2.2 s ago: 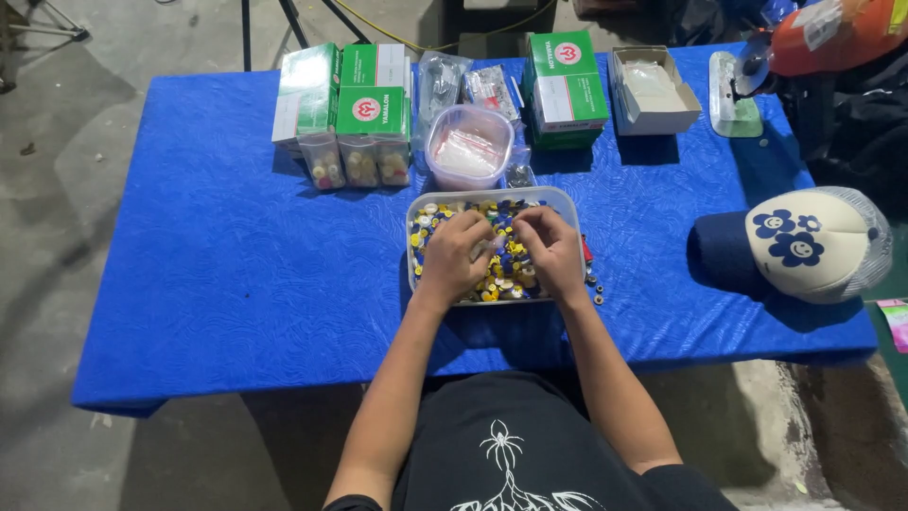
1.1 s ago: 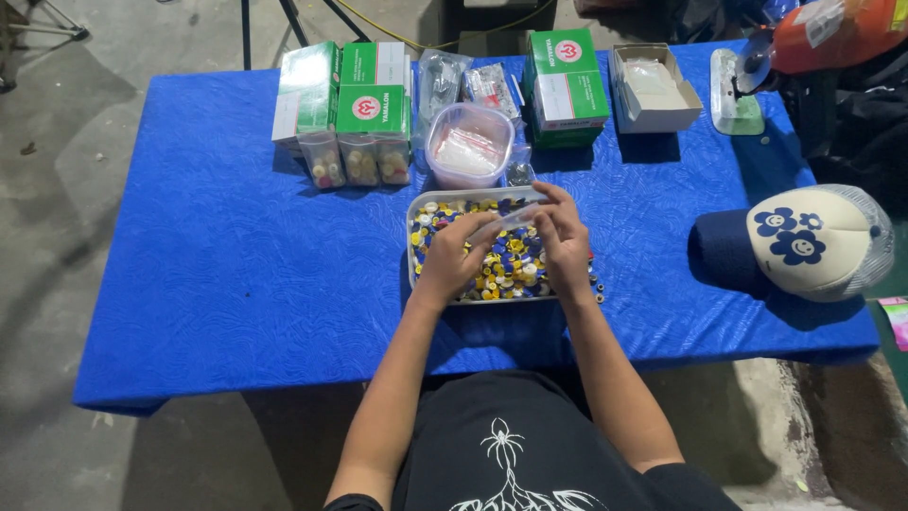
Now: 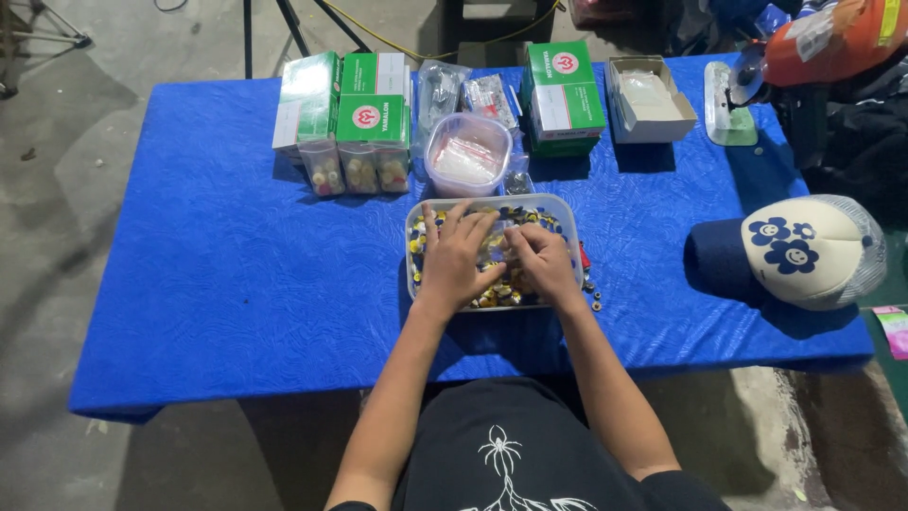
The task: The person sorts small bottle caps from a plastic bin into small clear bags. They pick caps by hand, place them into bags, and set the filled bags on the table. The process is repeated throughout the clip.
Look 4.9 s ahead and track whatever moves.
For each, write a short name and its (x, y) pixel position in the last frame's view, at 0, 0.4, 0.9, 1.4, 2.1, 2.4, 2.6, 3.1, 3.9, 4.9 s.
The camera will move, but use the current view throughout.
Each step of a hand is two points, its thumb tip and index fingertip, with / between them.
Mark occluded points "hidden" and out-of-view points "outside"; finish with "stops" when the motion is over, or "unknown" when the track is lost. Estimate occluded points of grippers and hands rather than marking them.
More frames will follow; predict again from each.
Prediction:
small clear plastic bag: (497, 241) (496, 245) (495, 242) (492, 236) (409, 228) (404, 228) stops
left hand: (503, 269)/(498, 214) (507, 273)/(503, 219) (501, 252)/(489, 252) (509, 246)/(497, 222) (392, 221)/(390, 202) (383, 217)/(384, 201) (384, 216)/(386, 201) (368, 225)/(381, 208) (372, 218)/(384, 202) (376, 219)/(387, 204)
right hand: (507, 229)/(504, 248) (503, 231)/(505, 257) (502, 232)/(507, 259) (512, 231)/(503, 220) (461, 274)/(449, 245) (482, 249)/(461, 241) (482, 237)/(469, 230) (429, 284)/(419, 238) (462, 248)/(452, 210) (494, 238)/(480, 218)

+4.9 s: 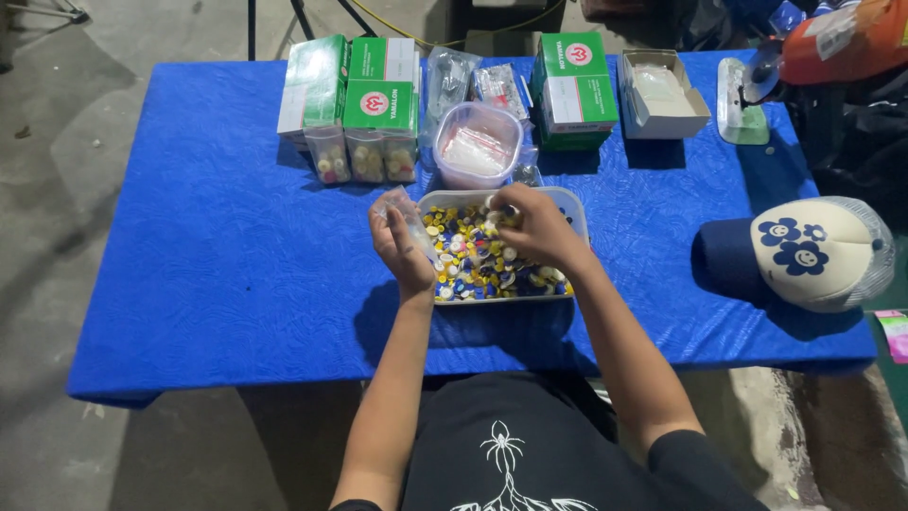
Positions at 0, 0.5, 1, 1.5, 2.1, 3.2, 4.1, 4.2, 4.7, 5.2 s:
small clear plastic bag: (407, 220) (410, 219) (412, 221) (416, 221) (422, 219) (430, 219) (487, 252) (486, 252) (482, 252) (471, 250)
left hand: (386, 207)/(396, 193) (392, 206)/(404, 194) (396, 206)/(407, 194) (402, 206)/(411, 194) (420, 204)/(427, 195) (431, 202)/(431, 195) (507, 261)/(492, 230) (506, 262)/(491, 231) (504, 260)/(486, 232) (504, 246)/(469, 241)
right hand: (503, 230)/(490, 210) (520, 224)/(520, 211) (521, 237)/(539, 231) (495, 261)/(487, 251) (485, 246)/(484, 238) (518, 232)/(513, 224) (495, 236)/(506, 235) (494, 236)/(505, 236) (501, 238)/(495, 233) (484, 260)/(491, 261)

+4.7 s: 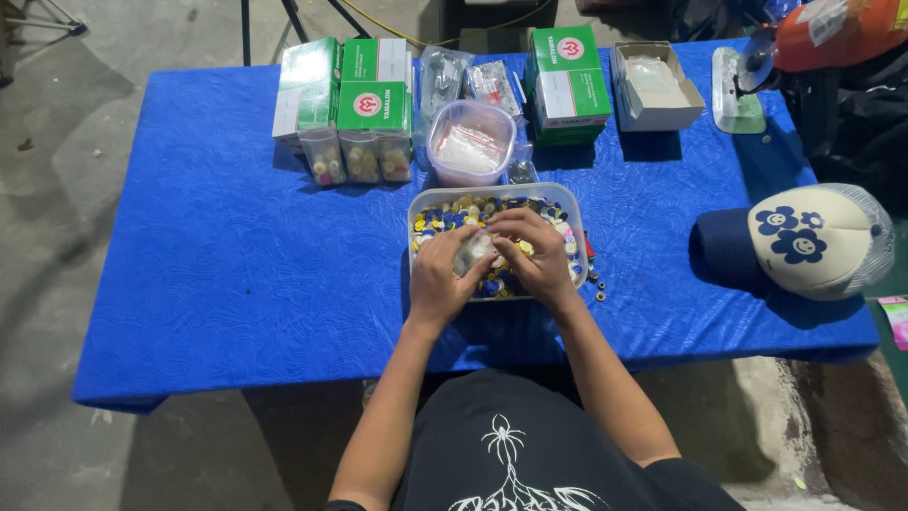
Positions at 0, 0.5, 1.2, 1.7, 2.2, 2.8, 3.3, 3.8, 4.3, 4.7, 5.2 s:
small clear plastic bag: (474, 250) (463, 249) (467, 210) (447, 199) (451, 227) (468, 239) (481, 243) (484, 250) (482, 250) (482, 251) (457, 255)
left hand: (496, 257)/(477, 230) (496, 244)/(461, 240) (458, 226)/(455, 228) (456, 225)/(451, 214) (455, 236)/(452, 244) (489, 256)/(472, 213) (508, 263)/(490, 218) (503, 267)/(493, 229) (504, 271)/(492, 232) (504, 272)/(491, 231) (486, 241)/(461, 251)
right hand: (492, 235)/(486, 231) (477, 258)/(484, 259) (507, 222)/(506, 213) (488, 236)/(491, 233) (514, 216)/(507, 204) (515, 218)/(504, 213) (537, 214)/(532, 203) (504, 231)/(502, 229) (498, 238)/(499, 236) (493, 240)/(500, 239) (471, 274)/(481, 237)

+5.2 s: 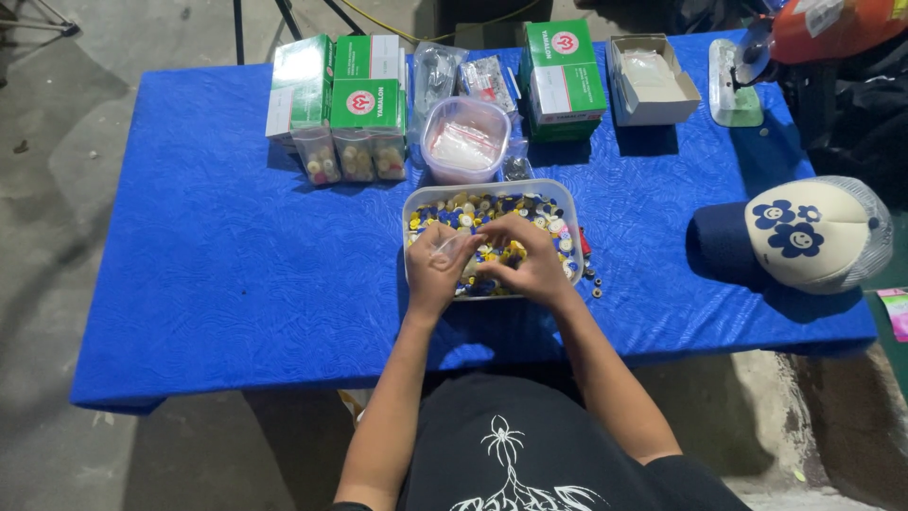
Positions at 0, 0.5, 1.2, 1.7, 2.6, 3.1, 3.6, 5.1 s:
small clear plastic bag: (454, 253) (479, 223) (488, 209) (484, 214) (483, 215) (480, 208) (436, 218) (431, 199)
left hand: (484, 238)/(458, 248) (493, 242)/(457, 210) (491, 239)/(481, 227) (490, 239)/(478, 241) (489, 238)/(484, 243) (487, 238)/(474, 250) (455, 230)/(456, 229) (447, 192)/(430, 170)
right hand: (468, 272)/(478, 234) (479, 243)/(489, 232) (487, 235)/(489, 231) (488, 241)/(491, 238) (491, 235)/(496, 235) (491, 241)/(492, 238) (515, 210)/(513, 201) (507, 225)/(481, 211)

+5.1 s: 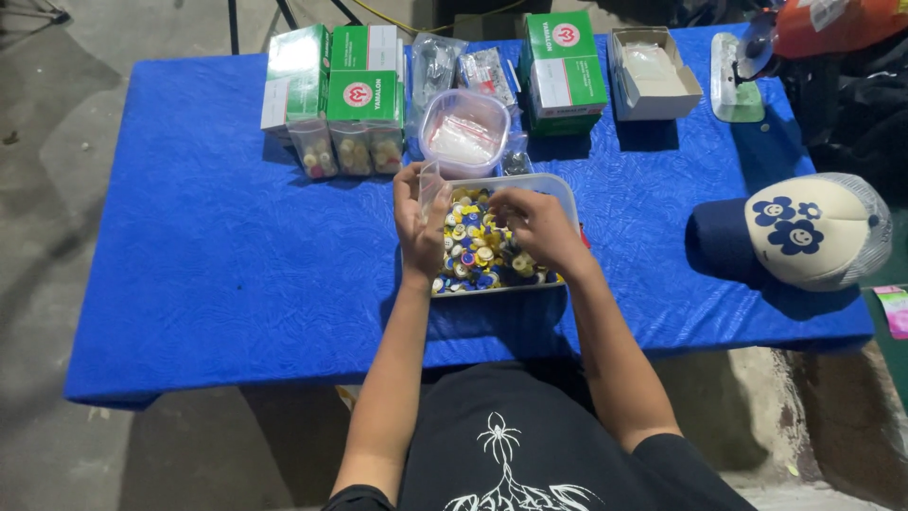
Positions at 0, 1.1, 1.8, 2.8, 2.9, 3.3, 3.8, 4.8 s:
right hand: (507, 219)/(482, 206) (512, 232)/(510, 222) (514, 235)/(508, 226) (520, 224)/(512, 215) (518, 228)/(509, 217) (516, 236)/(508, 220) (480, 237)/(469, 228) (510, 225)/(503, 207)

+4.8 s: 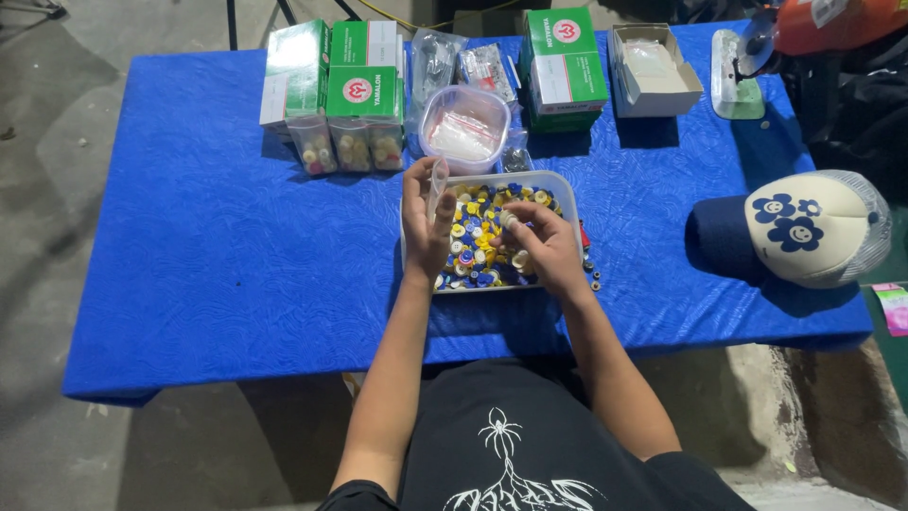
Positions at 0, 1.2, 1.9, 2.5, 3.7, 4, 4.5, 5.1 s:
small clear plastic bag: (437, 190) (480, 211) (469, 221) (516, 196) (512, 191) (511, 196) (507, 206) (509, 195)
left hand: (452, 191)/(439, 158) (517, 228)/(488, 187) (497, 211)/(458, 209) (502, 210)/(495, 211) (507, 215)/(495, 220) (514, 222)/(496, 217) (505, 212)/(493, 213) (509, 214)/(496, 216)
right hand: (511, 223)/(504, 205) (508, 195)/(492, 186) (471, 258)/(482, 244) (495, 228)/(503, 211) (507, 224)/(504, 201) (504, 220)/(506, 214) (499, 225)/(505, 214) (504, 223)/(510, 207)

